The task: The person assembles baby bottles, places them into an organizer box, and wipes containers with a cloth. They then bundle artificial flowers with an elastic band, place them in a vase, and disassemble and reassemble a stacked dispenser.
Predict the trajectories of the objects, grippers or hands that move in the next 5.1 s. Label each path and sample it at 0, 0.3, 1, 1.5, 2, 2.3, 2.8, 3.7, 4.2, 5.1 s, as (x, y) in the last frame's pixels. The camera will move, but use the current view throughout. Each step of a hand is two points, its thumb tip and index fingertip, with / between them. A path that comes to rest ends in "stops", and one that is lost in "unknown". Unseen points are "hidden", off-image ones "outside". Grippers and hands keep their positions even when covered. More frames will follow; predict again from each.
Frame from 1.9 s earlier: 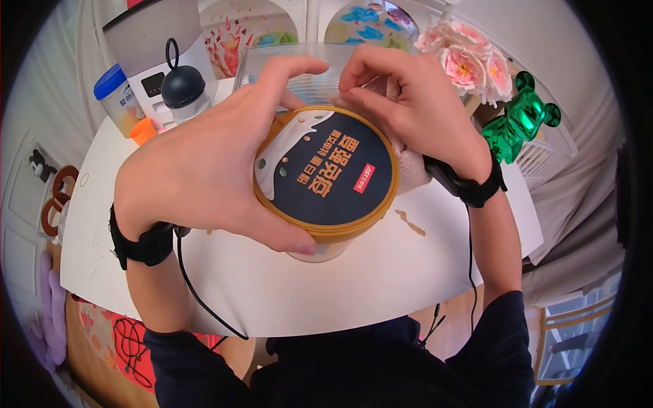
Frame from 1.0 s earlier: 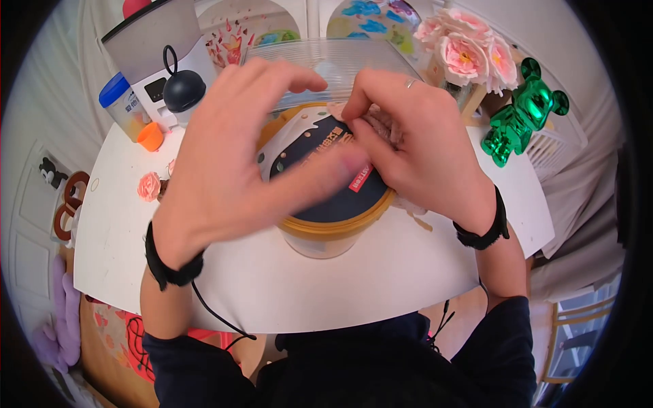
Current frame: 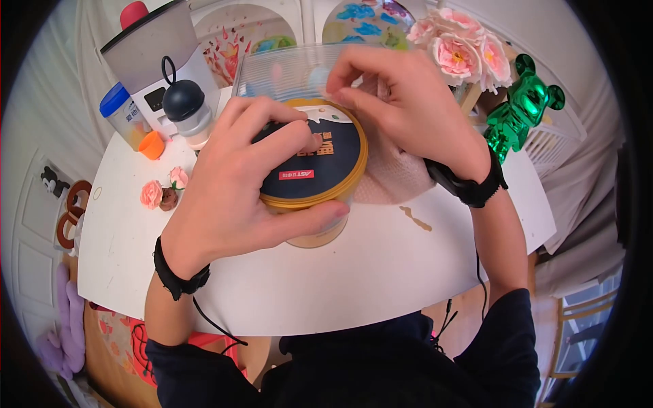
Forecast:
formula can with gold and navy lid: (309, 166) (308, 167) (296, 161) (283, 168) (292, 168) (285, 167) (296, 165) (299, 169) (298, 192) (321, 168)
pink cloth: (392, 171) (390, 164) (376, 169) (324, 195) (348, 181) (335, 190) (379, 169) (384, 182) (344, 220) (386, 213)
left hand: (317, 208)/(305, 149) (309, 208)/(300, 150) (251, 199)/(277, 145) (250, 201)/(281, 140) (255, 198)/(281, 142) (279, 195)/(282, 141) (270, 209)/(285, 156) (277, 205)/(290, 151) (314, 204)/(321, 118) (316, 208)/(310, 108)
right hand: (345, 99)/(344, 90) (335, 94)/(335, 85) (361, 103)/(358, 90) (317, 201)/(298, 182) (343, 181)/(337, 155) (332, 190)/(317, 164) (361, 139)/(362, 124) (372, 150)/(370, 135) (321, 178)/(304, 169) (371, 168)/(353, 158)

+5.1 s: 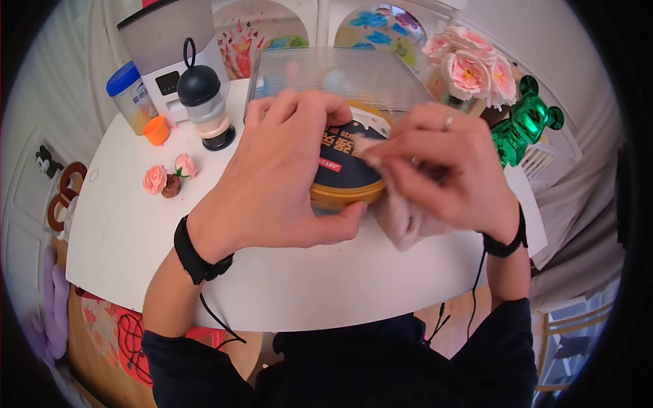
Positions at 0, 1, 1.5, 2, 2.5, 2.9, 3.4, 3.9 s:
formula can with gold and navy lid: (347, 163) (349, 168) (335, 176) (316, 160) (317, 162) (303, 173) (311, 165) (314, 163)
pink cloth: (406, 209) (417, 170) (410, 194) (411, 174) (398, 180) (382, 182) (384, 166) (410, 169)
left hand: (335, 202)/(345, 105) (319, 208)/(329, 129) (328, 208)/(346, 152) (279, 213)/(311, 136) (321, 204)/(288, 55) (319, 207)/(285, 59) (316, 206)/(282, 63) (314, 208)/(285, 69)
right hand: (394, 166)/(379, 156) (397, 99)/(391, 94) (377, 136)/(371, 126) (392, 101)/(384, 90) (354, 120)/(355, 112) (302, 119)/(300, 114) (318, 96)/(312, 93) (359, 87)/(353, 82)

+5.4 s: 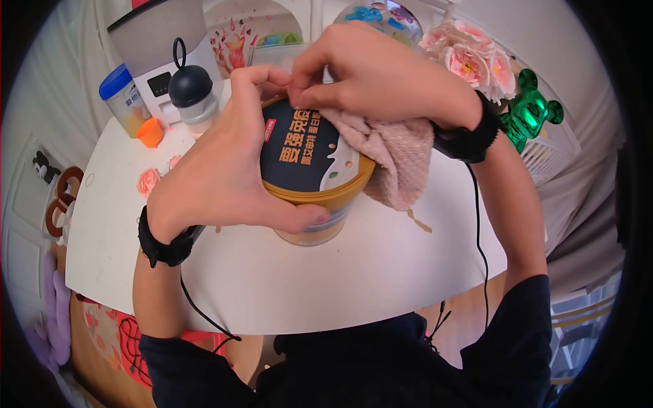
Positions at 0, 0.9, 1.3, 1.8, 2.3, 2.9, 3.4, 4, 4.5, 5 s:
formula can with gold and navy lid: (311, 163) (316, 166) (318, 168) (319, 170) (319, 171) (320, 171) (322, 172) (323, 172) (321, 171) (318, 174)
pink cloth: (396, 153) (411, 159) (407, 163) (410, 164) (410, 165) (412, 166) (426, 161) (428, 193) (419, 206) (417, 198)
left hand: (305, 214)/(284, 74) (310, 219)/(291, 79) (308, 220)/(292, 80) stops
right hand: (307, 100)/(307, 93) (332, 103)/(332, 103) (327, 102)/(324, 97) (334, 104)/(332, 105) (328, 109)/(329, 106) (331, 108)/(325, 106) (376, 88)/(369, 84) (402, 139)/(394, 131) (388, 155)/(380, 149) (399, 160)/(393, 158)

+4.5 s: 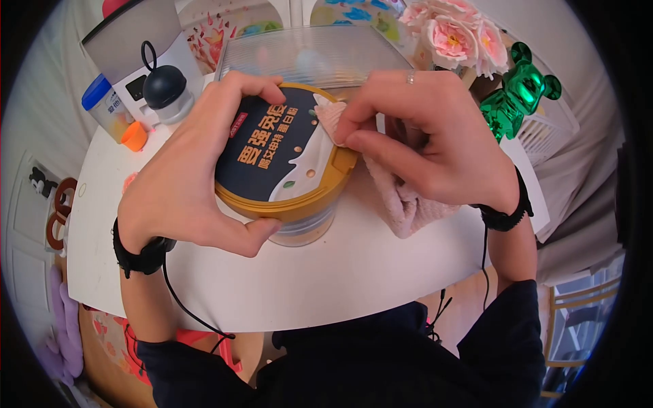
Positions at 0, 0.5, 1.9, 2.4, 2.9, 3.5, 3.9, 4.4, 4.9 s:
formula can with gold and navy lid: (289, 161) (285, 166) (290, 159) (289, 160) (287, 161) (285, 166) (284, 165) (274, 169) (267, 165)
pink cloth: (400, 194) (398, 185) (384, 193) (360, 212) (352, 214) (346, 208) (352, 209) (365, 202) (336, 203)
left hand: (250, 217)/(270, 98) (249, 218)/(271, 101) (267, 205)/(278, 110) (256, 203)/(274, 109) (252, 204)/(272, 112) (247, 204)/(272, 116) (248, 212)/(270, 120) (232, 220)/(268, 122) (235, 204)/(258, 115)
right hand: (361, 138)/(351, 133) (375, 143)/(366, 141) (376, 165)/(363, 155) (363, 190)/(349, 175) (359, 200)/(339, 185) (364, 193)/(338, 186) (372, 180)/(354, 170) (375, 161)/(367, 152) (348, 182)/(326, 176)

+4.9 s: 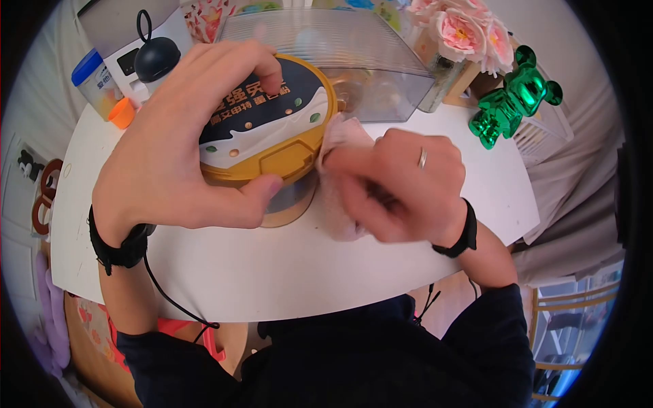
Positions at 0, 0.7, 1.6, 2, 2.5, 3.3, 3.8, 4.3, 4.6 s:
formula can with gold and navy lid: (269, 138) (224, 159) (105, 166) (89, 181) (73, 139) stops
pink cloth: (342, 184) (354, 172) (377, 164) (381, 163) (401, 159) (167, 177) (165, 165) (169, 161) (169, 161)
bunch of pink artificial flowers: (465, 33) (465, 33) (465, 33) (465, 33) (465, 33) (464, 31) (459, 33) (460, 38) (454, 43)
clear glass vase: (437, 88) (437, 88) (437, 88) (437, 88) (437, 88) (437, 88) (452, 87) (465, 93) (457, 100)
left hand: (230, 180)/(264, 83) (208, 205)/(245, 77) (88, 149)/(76, 107) (69, 174)/(63, 132) (301, 219)/(348, 129) (149, 175)/(158, 143) (152, 175)/(156, 137) (207, 121)/(194, 58) (240, 107)/(248, 31)
right hand: (353, 163)/(333, 153) (359, 113)/(367, 104) (391, 105)/(394, 101) (391, 105)/(396, 100) (377, 109)/(389, 95) (455, 66)/(468, 64) (431, 59)/(446, 54) (447, 55)/(459, 38) (442, 69)/(451, 47)

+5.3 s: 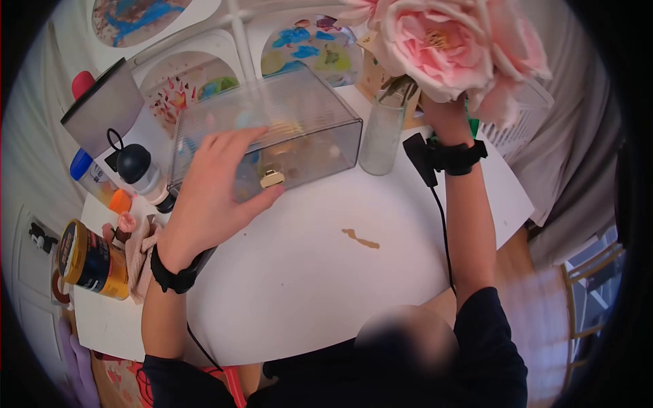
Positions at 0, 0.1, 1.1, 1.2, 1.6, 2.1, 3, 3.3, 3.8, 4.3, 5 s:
bunch of pink artificial flowers: (444, 49) (475, 61) (324, 101) (332, 95) (349, 89) (335, 94) (369, 98) (383, 94) (356, 98) (401, 95) (374, 98)
black elastic band: hidden hidden (309, 181) (304, 180) (309, 197) (305, 207) (301, 189) (309, 193) (302, 195) (310, 182) (317, 181)
left hand: (271, 193)/(269, 132) (263, 187)/(255, 130) (274, 187)/(284, 176) (273, 187)/(279, 178) (274, 218)/(280, 206) (305, 227)/(289, 215) (284, 201)/(276, 200) (303, 218)/(295, 216) (297, 218)/(289, 213) (294, 212)/(297, 217) (316, 212)/(310, 196)
right hand: (411, 80)/(413, 61) (414, 69)/(414, 52) (296, 124)/(278, 121) (292, 125)/(277, 118) (297, 88)/(303, 107) (279, 117)/(280, 128) (319, 88)/(331, 118) (331, 76)/(355, 121) (323, 103)/(315, 118) (344, 82)/(362, 106) (314, 111)/(319, 126)

